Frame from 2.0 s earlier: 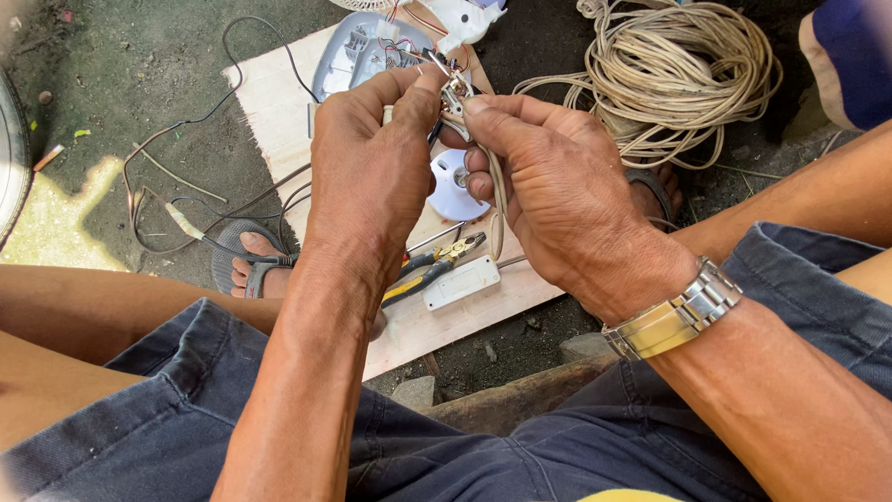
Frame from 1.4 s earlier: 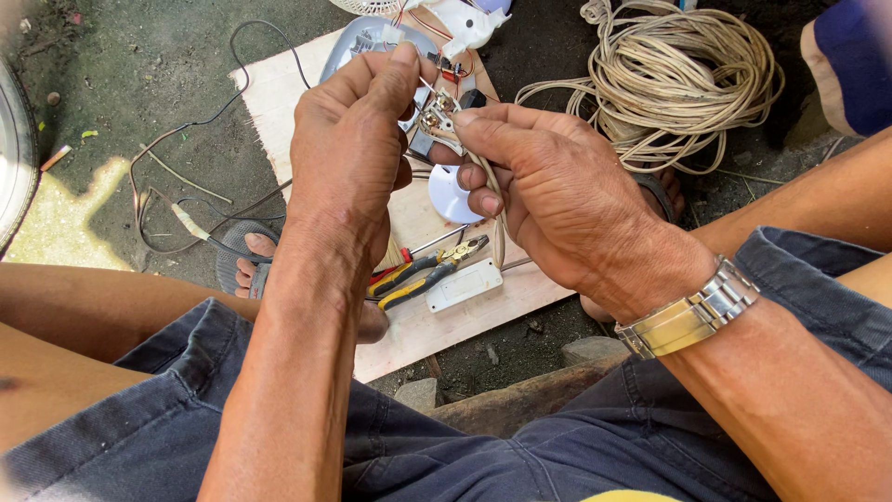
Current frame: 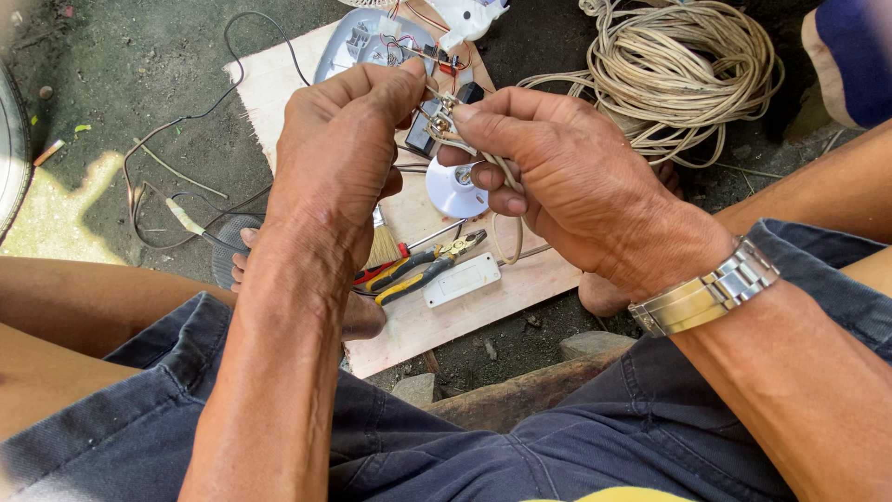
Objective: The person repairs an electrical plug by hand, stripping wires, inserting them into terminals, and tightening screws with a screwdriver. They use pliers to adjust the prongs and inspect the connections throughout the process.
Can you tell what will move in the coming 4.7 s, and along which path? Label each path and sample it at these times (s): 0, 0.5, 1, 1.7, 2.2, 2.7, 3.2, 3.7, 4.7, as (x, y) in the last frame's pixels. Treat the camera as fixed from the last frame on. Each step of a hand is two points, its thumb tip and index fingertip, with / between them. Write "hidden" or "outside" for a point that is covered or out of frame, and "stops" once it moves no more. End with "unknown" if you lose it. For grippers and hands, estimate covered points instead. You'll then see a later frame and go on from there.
cream two-prong plug with cord: (440, 116) (446, 121) (498, 119) (483, 144) (488, 135) (508, 142) (529, 97) (518, 80) (496, 76)
yellow and grey pliers: (431, 262) (431, 262) (431, 262) (431, 262) (445, 237) (449, 226) (415, 179) hidden hidden
left hand: (416, 66)/(427, 109) (415, 74)/(427, 104) (420, 141)/(429, 126) (425, 203)/(421, 193) (437, 286)/(429, 257) (436, 253)/(427, 248) (425, 231)/(424, 219) (435, 210)/(396, 226) (436, 192)/(379, 155)
right hand: (464, 114)/(451, 131) (459, 109)/(443, 135) (511, 105)/(500, 137) (493, 128)/(485, 146) (500, 122)/(495, 135) (517, 136)/(510, 143) (540, 89)/(530, 100) (535, 62)/(549, 108) (511, 44)/(526, 91)

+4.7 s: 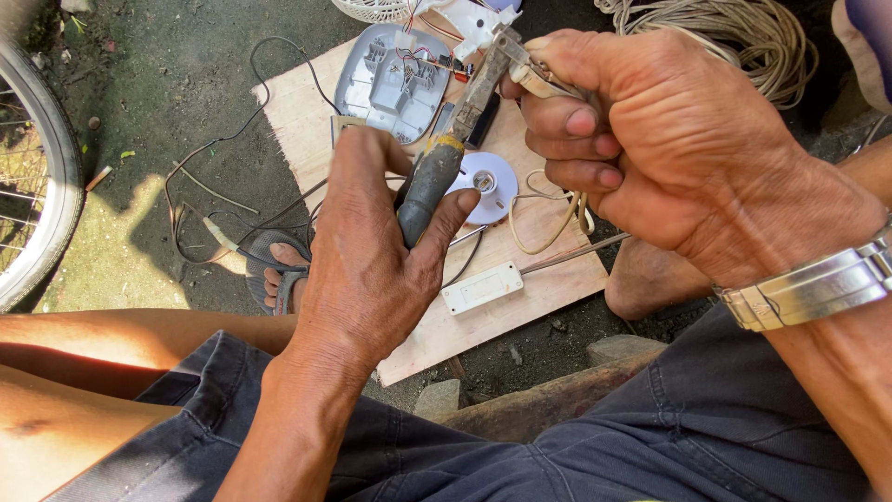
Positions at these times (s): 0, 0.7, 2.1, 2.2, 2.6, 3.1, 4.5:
cream two-prong plug with cord: (530, 72) (528, 56) (549, 63) (545, 69) (549, 70) (535, 76) (548, 99)
yellow and grey pliers: (442, 159) (441, 151) (433, 149) (434, 150) (446, 158) (452, 165) (501, 166)
left hand: (472, 192)/(414, 160) (462, 208)/(447, 185) (456, 202)/(450, 191) (459, 195)/(455, 187) (467, 203)/(458, 203) (477, 207)/(466, 223) (517, 209)/(472, 234)
right hand: (544, 39)/(561, 85) (550, 9)/(553, 67) (588, 23)/(535, 59) (573, 37)/(530, 68) (567, 38)/(542, 83) (540, 74)/(529, 96) (542, 106)/(549, 98)

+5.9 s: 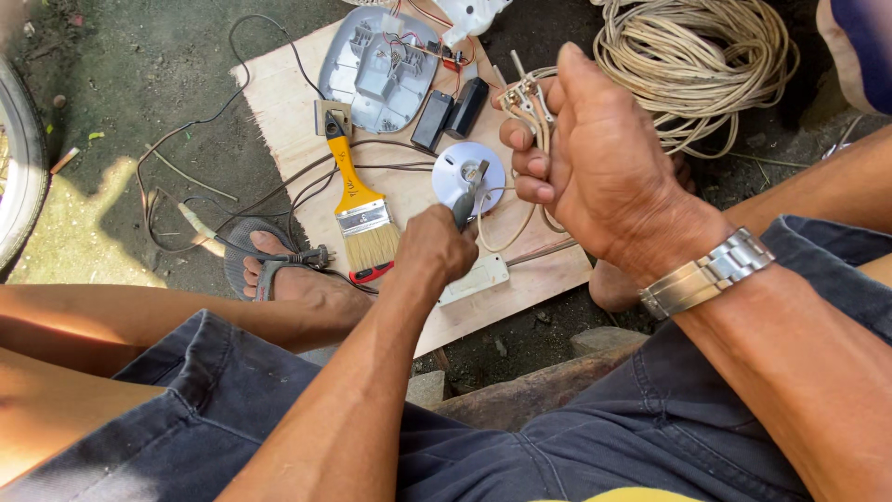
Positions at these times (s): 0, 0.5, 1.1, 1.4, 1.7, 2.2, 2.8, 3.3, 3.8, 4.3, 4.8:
cream two-prong plug with cord: (523, 99) (519, 93) (500, 101) (491, 106) (490, 109) (490, 114) (487, 124) (479, 121) (475, 114) stops
yellow and grey pliers: (464, 205) (479, 248) (470, 253) stops
left hand: (476, 231)/(450, 230) (466, 271)/(448, 245) (455, 69)/(459, 75) (485, 91)/(482, 85) (484, 93)/(483, 88) (475, 84)/(488, 101) (475, 95)/(479, 112) (464, 89)/(465, 111) (462, 83)/(468, 102) (465, 78)/(480, 97) (469, 92)/(479, 114)
right hand: (574, 46)/(511, 105) (536, 80)/(519, 110) (519, 100)/(500, 103) (509, 104)/(489, 113) (508, 107)/(489, 117) (507, 96)/(476, 121) (495, 97)/(479, 117) (496, 103)/(465, 121) (482, 99)/(466, 114) (478, 111)/(476, 117) (479, 118)/(483, 125)

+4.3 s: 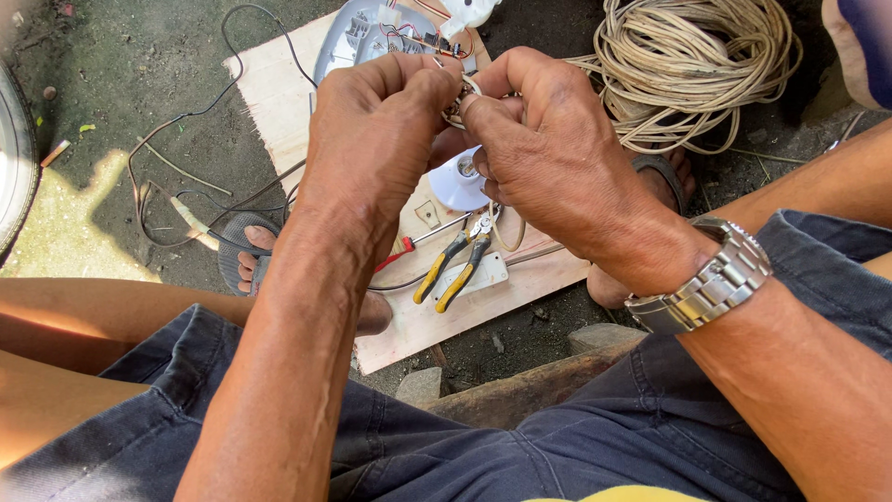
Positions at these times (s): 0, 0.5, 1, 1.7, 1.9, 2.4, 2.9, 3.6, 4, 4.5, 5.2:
cream two-prong plug with cord: (459, 99) (460, 104) (463, 101) (469, 108) (476, 111) (531, 103) (498, 123) (496, 118) (499, 114) (487, 116) (480, 120)
cream plug cover: (428, 215) (428, 215) (428, 215) (428, 215) (428, 215) (428, 215) (433, 190) (418, 134) (522, 57) (497, 85) (501, 84)
left hand: (452, 68)/(468, 88) (457, 83)/(467, 106) (462, 83)/(472, 108) (469, 99)/(478, 99) (476, 88)/(485, 101) (407, 130)/(411, 139) (420, 205)/(412, 187) (422, 158)/(398, 154) (486, 81)/(474, 79) (463, 92)/(465, 98) (458, 96)/(461, 91)
right hand: (466, 103)/(464, 109) (468, 110)/(472, 117) (476, 108)/(469, 111) (469, 111)/(476, 122) (478, 113)/(487, 124) (534, 114)/(533, 112) (504, 122)/(503, 130) (507, 117)/(504, 121) (517, 104)/(510, 119) (508, 104)/(475, 114) (500, 105)/(467, 113)

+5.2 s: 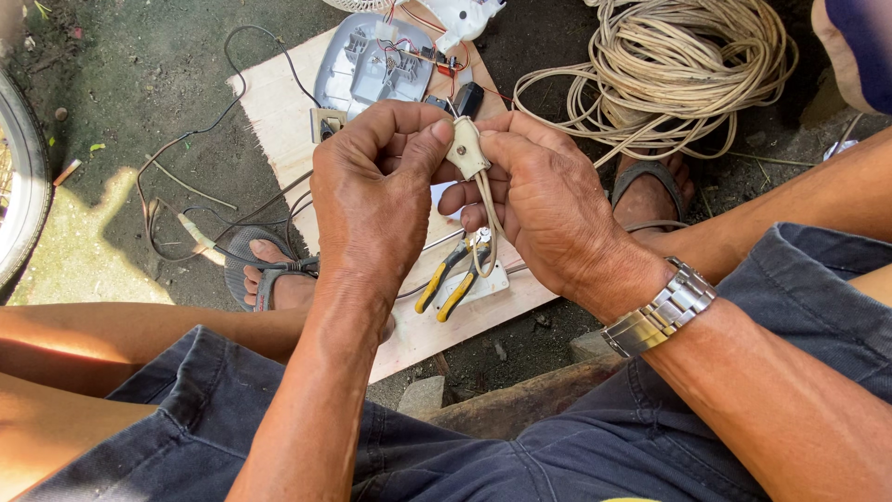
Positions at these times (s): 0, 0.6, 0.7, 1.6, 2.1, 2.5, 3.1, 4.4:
cream two-prong plug with cord: (467, 148) (461, 152) (460, 153) (461, 141) (463, 137) (470, 120) (456, 125) (452, 116)
cream plug cover: (466, 146) (459, 153) (459, 155) (460, 144) (465, 140) (472, 120) (459, 117) (452, 132)
left hand: (444, 126)/(448, 121) (438, 126)/(444, 129) (435, 127)/(441, 132) (439, 117)/(454, 132) (437, 113)/(464, 126) (442, 108)/(459, 100) (431, 111)/(462, 122) (430, 94)/(441, 88)
right hand: (485, 134)/(455, 141) (486, 130)/(452, 152) (487, 135)/(451, 156) (468, 157)/(454, 152) (471, 143)/(461, 148) (471, 133)/(468, 140) (467, 141)/(476, 139) (459, 132)/(441, 143)

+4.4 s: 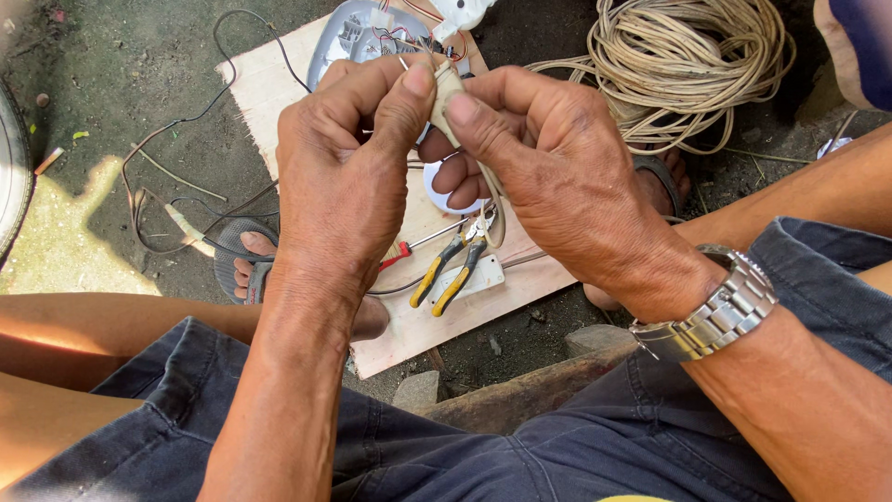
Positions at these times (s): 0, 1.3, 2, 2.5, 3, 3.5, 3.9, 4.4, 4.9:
cream two-prong plug with cord: (447, 96) (460, 111) (474, 101) (464, 125) (466, 134) (497, 109) (497, 119) (491, 130) (493, 129)
cream plug cover: (447, 93) (460, 110) (474, 99) (464, 125) (466, 134) (497, 109) (497, 119) (491, 130) (493, 127)
red-handled screwdriver: (404, 250) (404, 250) (404, 250) (404, 250) (404, 250) (404, 250) (404, 250) (400, 247) (426, 210)
left hand: (425, 71)/(436, 67) (427, 60)/(449, 99) (457, 69)/(460, 116) (446, 85)/(459, 112) (451, 98)/(451, 134) (495, 69)/(471, 106) (429, 131)/(438, 156) (414, 251)/(410, 243) (427, 201)/(427, 198)
right hand: (455, 111)/(435, 124) (481, 108)/(471, 130) (483, 97)/(476, 125) (496, 87)/(442, 124) (466, 165)/(461, 161) (493, 137)/(484, 136) (499, 138)/(492, 148) (495, 145)/(488, 152) (497, 143)/(499, 134)

